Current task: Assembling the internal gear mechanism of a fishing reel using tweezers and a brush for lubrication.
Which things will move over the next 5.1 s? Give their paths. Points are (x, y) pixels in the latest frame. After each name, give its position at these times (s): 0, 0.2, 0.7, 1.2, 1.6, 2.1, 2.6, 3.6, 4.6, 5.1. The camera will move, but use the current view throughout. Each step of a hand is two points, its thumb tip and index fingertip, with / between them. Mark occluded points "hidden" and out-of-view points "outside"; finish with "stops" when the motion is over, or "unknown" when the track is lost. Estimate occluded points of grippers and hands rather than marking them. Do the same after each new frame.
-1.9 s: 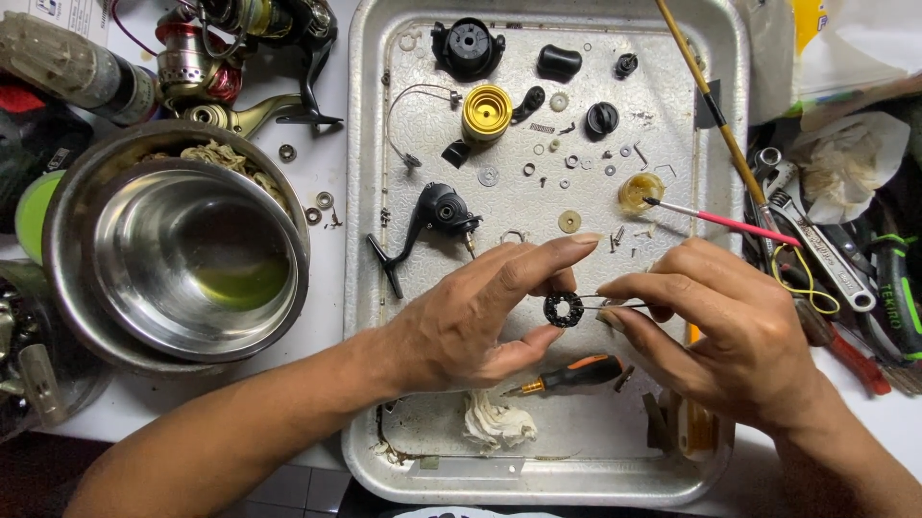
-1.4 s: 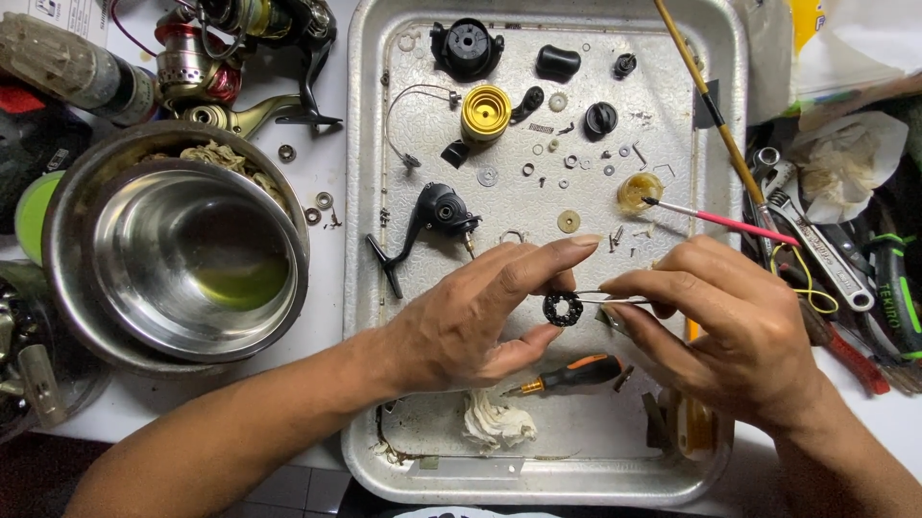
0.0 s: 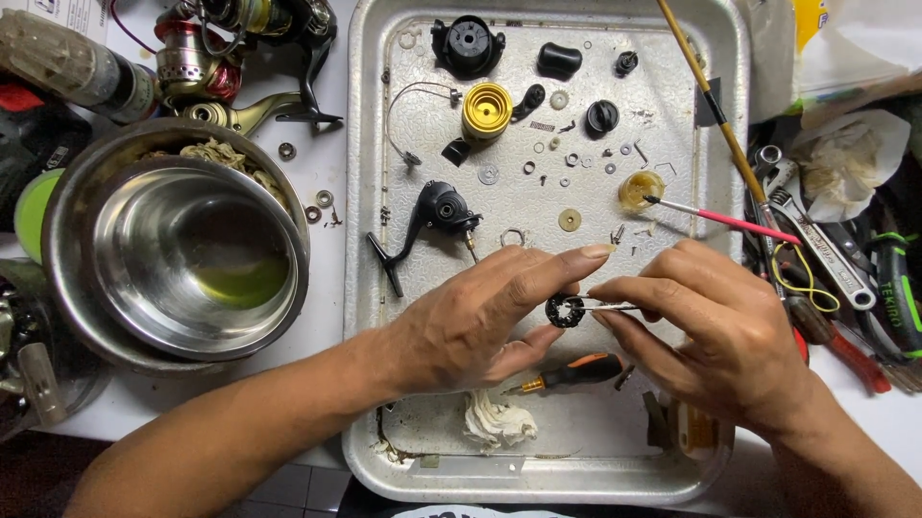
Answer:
black slotted bearing ring: (565, 309) (566, 309) (564, 309) (565, 307) (557, 300) (547, 302) (545, 305) (547, 317) stops
metal tweezers: (612, 305) (612, 305) (612, 305) (628, 296) (657, 240) (636, 254) (614, 261) (621, 291) stops
black round cup housing: hidden hidden hidden hidden hidden hidden hidden (486, 346) (564, 354) (533, 296)
left hand: (561, 327)/(591, 257) (563, 326)/(590, 257) (561, 327)/(591, 260) (560, 323)/(590, 257) (548, 315)/(587, 245) (537, 317)/(589, 245) (537, 311)/(588, 242) (500, 234)/(500, 233) (541, 344)/(559, 289) (509, 294)/(537, 252)
right hand: (603, 312)/(599, 291) (604, 312)/(599, 291) (603, 314)/(600, 293) (624, 306)/(625, 281) (649, 251)/(649, 226) (620, 262)/(626, 237) (597, 270)/(611, 248) (642, 273)/(635, 247) (557, 374)/(578, 314) (685, 250)/(742, 166)

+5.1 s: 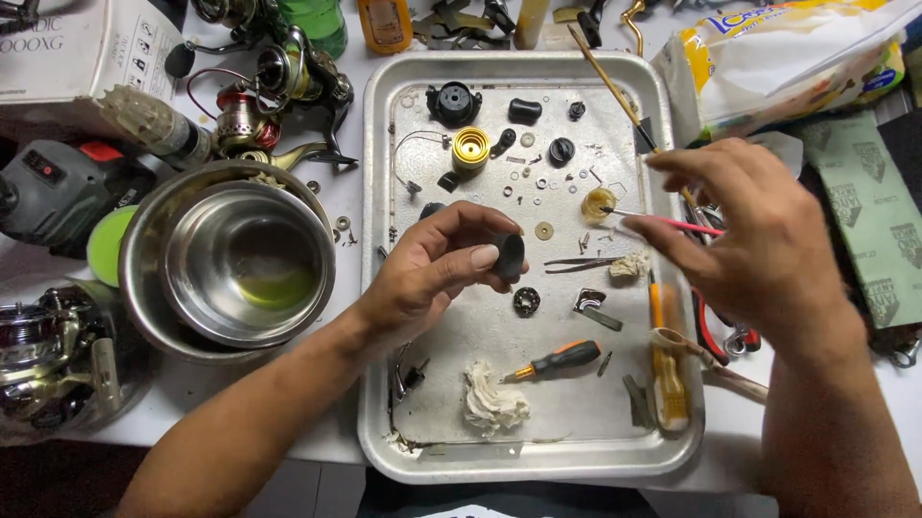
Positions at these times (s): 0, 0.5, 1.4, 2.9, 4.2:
black round cup housing: (509, 258) (499, 238) (495, 231) (513, 257) (518, 266)
pink-handled grease brush: (667, 223) (664, 207) (665, 160) (612, 276) (619, 274)
left hand: (491, 257)/(512, 232) (479, 226)/(507, 220) (472, 226)/(500, 211) (494, 251)/(523, 240) (499, 253)/(537, 252)
right hand: (625, 229)/(655, 163) (656, 217)/(670, 203) (650, 172)/(639, 169) (578, 280)/(570, 263) (587, 281)/(569, 277)

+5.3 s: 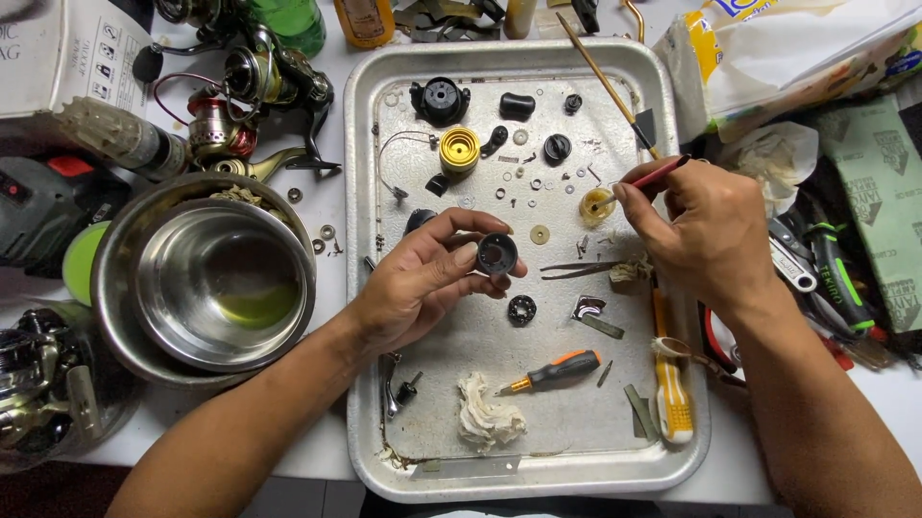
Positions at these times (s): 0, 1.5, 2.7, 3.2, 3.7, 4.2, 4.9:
black round cup housing: (497, 253) (508, 274) (515, 289) (516, 290) (521, 291) (525, 297) (526, 300)
pink-handled grease brush: (644, 180) (593, 305) (596, 317) (585, 323) (598, 269) (588, 310) (596, 304)
left hand: (471, 252)/(501, 232) (483, 268)/(518, 253) (493, 284)/(529, 265) (501, 290)/(529, 269) (501, 299)/(531, 269) (508, 303)/(536, 276) (507, 303)/(535, 278)
right hand: (624, 189)/(633, 183) (559, 297)/(551, 273) (558, 313)/(560, 289) (541, 315)/(558, 298) (578, 277)/(559, 278) (549, 318)/(553, 310) (560, 315)/(549, 306)

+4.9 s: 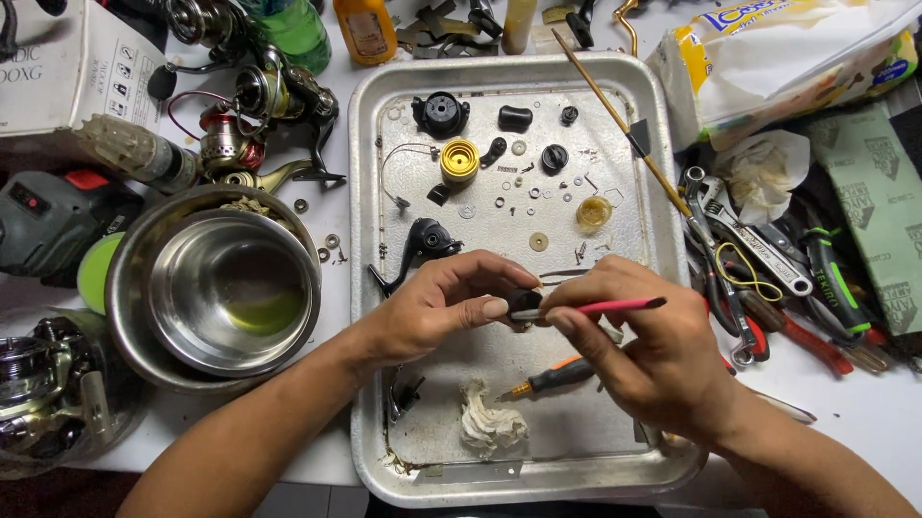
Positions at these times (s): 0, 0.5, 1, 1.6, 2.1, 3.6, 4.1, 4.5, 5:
black round cup housing: (524, 305) (515, 303) (519, 307) (516, 290) (510, 283) (515, 299) (511, 307) (506, 313) (510, 305)
pink-handled grease brush: (591, 308) (593, 294) (596, 292) (602, 297) (585, 338) (599, 302) (600, 328) (603, 336) (598, 345)
left hand: (505, 308)/(533, 285) (493, 293)/(531, 281) (498, 300)/(531, 283) (500, 295)/(522, 270) (498, 271)/(518, 268) (503, 319)/(514, 280) (485, 301)/(523, 285) (482, 299)/(521, 291) (485, 305)/(509, 280)
right hand: (556, 318)/(545, 310) (565, 306)/(547, 302) (566, 304)/(553, 305) (563, 291)/(563, 289) (545, 325)/(541, 306) (562, 308)/(555, 308) (567, 339)/(551, 322) (573, 348)/(543, 333) (557, 330)/(546, 314)

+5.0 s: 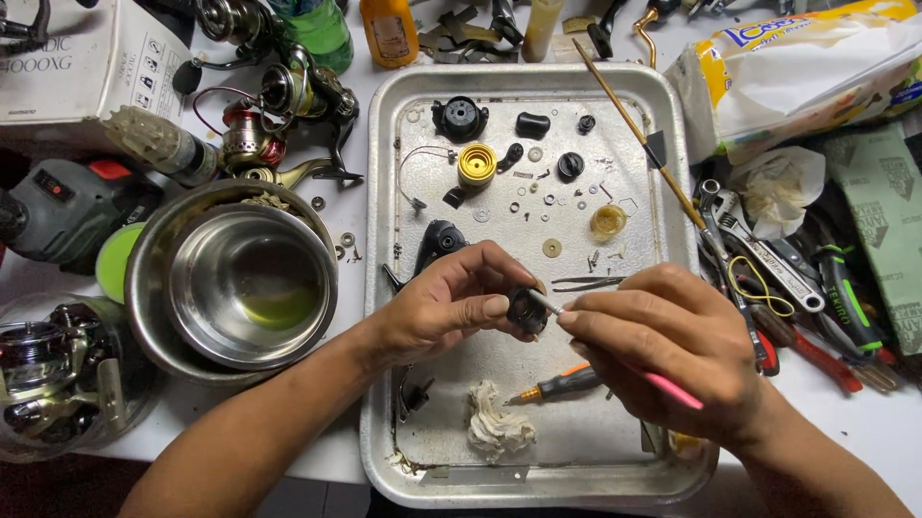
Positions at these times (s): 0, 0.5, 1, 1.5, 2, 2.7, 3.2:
pink-handled grease brush: (618, 353) (625, 349) (626, 329) (621, 332) (611, 348) (617, 339) (608, 354)
left hand: (502, 308)/(527, 284) (503, 303)/(535, 281) (514, 302)/(540, 287) (511, 301)/(547, 296) (515, 300)/(545, 308) (514, 307)/(535, 291) (515, 311)/(534, 288)
right hand: (576, 336)/(566, 319) (587, 339)/(571, 322) (578, 328)/(577, 317) (573, 324)/(573, 313) (569, 355)/(554, 344) (569, 329)/(576, 322) (568, 344)/(568, 329)

